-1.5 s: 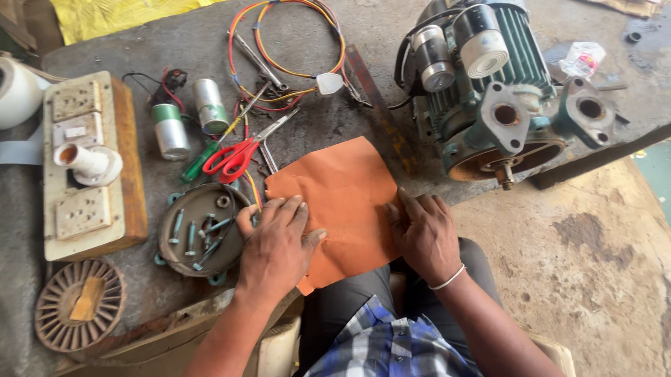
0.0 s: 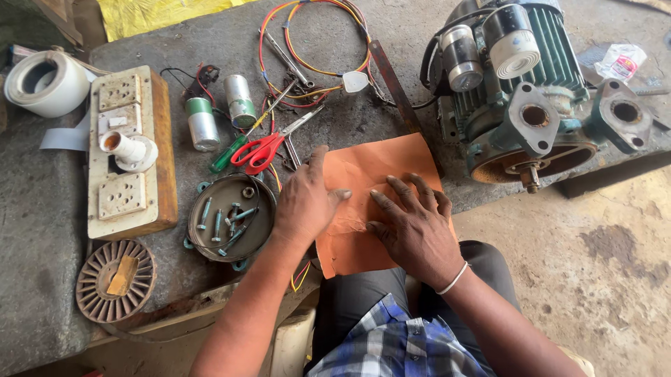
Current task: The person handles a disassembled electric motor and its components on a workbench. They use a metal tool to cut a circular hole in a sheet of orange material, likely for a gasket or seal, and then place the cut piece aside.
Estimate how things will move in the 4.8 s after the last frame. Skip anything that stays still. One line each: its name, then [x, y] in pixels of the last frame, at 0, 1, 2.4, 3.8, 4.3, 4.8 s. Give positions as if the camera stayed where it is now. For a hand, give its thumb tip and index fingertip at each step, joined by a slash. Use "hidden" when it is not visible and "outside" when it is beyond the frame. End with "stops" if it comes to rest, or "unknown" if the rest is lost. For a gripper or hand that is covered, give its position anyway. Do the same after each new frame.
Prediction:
left hand: [346, 192]/[323, 148] [348, 212]/[346, 176] [370, 235]/[382, 153] [371, 240]/[387, 152] [364, 238]/[379, 154] [369, 240]/[397, 159]
right hand: [370, 229]/[377, 193] [376, 226]/[373, 194] [381, 216]/[403, 158] [538, 324]/[518, 287] unknown

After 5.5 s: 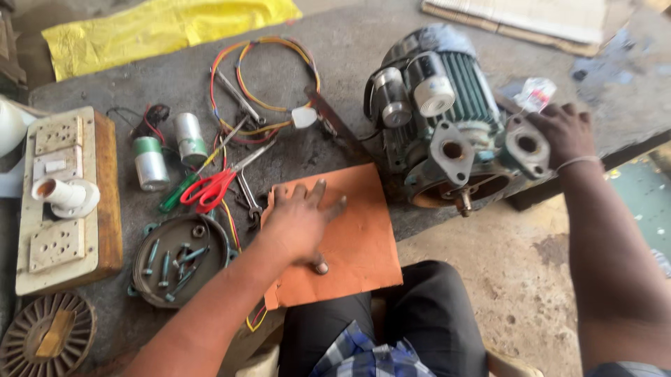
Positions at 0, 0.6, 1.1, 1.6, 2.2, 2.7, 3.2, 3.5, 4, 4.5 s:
orange gasket sheet: [333, 237] [330, 240] [323, 238] stops
metal chisel: [514, 107] [436, 159] [338, 225] [297, 230] [306, 208] [307, 207] [309, 207] [305, 214] [316, 218] [316, 219]
left hand: [317, 275]/[342, 200] [321, 278]/[336, 221] [317, 275]/[319, 205] [317, 274]/[311, 199] [315, 274]/[311, 202] [315, 278]/[313, 200] stops
right hand: [534, 134]/[515, 108] outside [340, 226]/[336, 215] [318, 245]/[316, 235] [318, 220]/[321, 211] [320, 218]/[320, 206] [324, 214]/[324, 200] [321, 219]/[324, 207] [325, 224]/[323, 223] [323, 230]/[323, 217]

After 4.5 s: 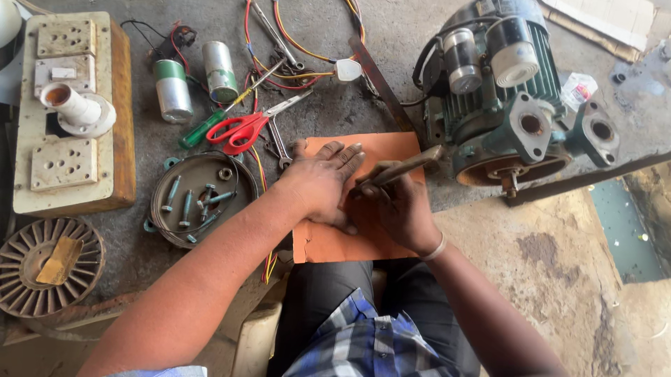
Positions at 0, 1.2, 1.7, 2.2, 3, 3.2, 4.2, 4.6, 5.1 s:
metal chisel: [398, 171] [398, 171] [399, 170] [400, 173] [419, 188] [410, 186] [409, 196] [403, 191] [398, 189]
right hand: [371, 189]/[374, 176] [373, 189]/[370, 171] [369, 183]/[370, 173] [369, 183]/[371, 177] [387, 181]/[392, 171] [383, 183]/[383, 173] [382, 183]/[387, 177] [374, 186]/[377, 179] [374, 187]/[378, 174]

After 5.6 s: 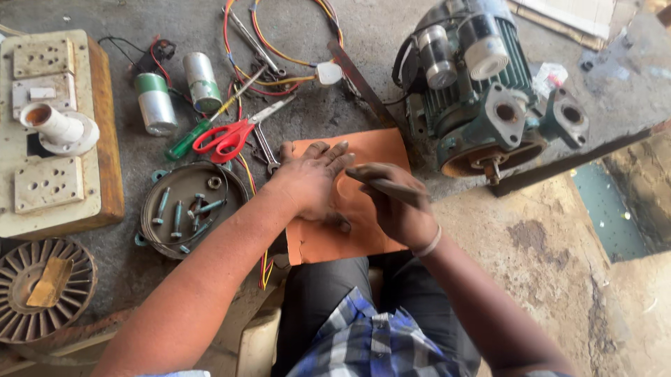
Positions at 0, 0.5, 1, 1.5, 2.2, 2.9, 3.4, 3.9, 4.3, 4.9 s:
metal chisel: [386, 185] [377, 182] [365, 173] [362, 171] [370, 166] [392, 161] [368, 171] [370, 156] [367, 157] [389, 161]

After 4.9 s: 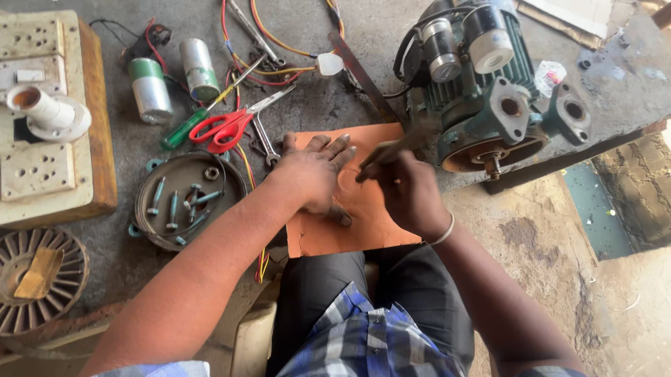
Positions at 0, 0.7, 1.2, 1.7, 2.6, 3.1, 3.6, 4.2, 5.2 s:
orange gasket sheet: [351, 191] [352, 190] [352, 191] [352, 191] [352, 191] [350, 192] [368, 188] [368, 190] [288, 155]
metal chisel: [393, 153] [370, 144] [379, 148] [407, 130] [386, 142] [402, 167] [593, 143] hidden hidden
left hand: [347, 229]/[349, 148] [345, 229]/[350, 148] [346, 229]/[351, 148] [345, 229]/[352, 147] [344, 230]/[351, 148] [345, 228]/[351, 149] [351, 245]/[395, 194] [356, 203]/[361, 172] [266, 222]/[272, 175]
right hand: [371, 169]/[378, 163] [361, 174]/[363, 163] [368, 173]/[367, 163] [377, 151]/[379, 143] [367, 168]/[371, 161] [386, 174]/[386, 170] [588, 143]/[592, 140] [491, 216]/[472, 211] [357, 206]/[354, 187]

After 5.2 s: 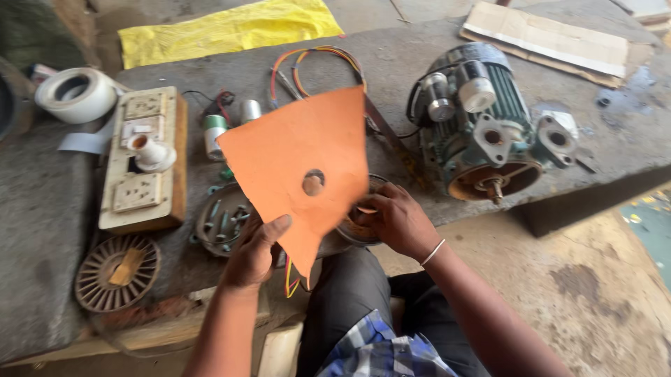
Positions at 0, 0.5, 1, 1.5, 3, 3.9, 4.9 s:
orange gasket sheet: [304, 173] [305, 200] [357, 247] [379, 268] [417, 301] [427, 310] outside
small orange disc: [366, 208] [420, 223] hidden hidden hidden hidden hidden
left hand: [285, 219]/[293, 189] [245, 219]/[266, 200] [298, 251]/[309, 232] [332, 273]/[340, 256] [407, 314]/[402, 316] [409, 336]/[408, 331] [424, 278]/[423, 262]
right hand: [364, 220]/[362, 204] [419, 230]/[424, 207] [417, 272]/[406, 256] [432, 287]/[422, 281] [462, 306]/[461, 301] [474, 287]/[470, 281] outside

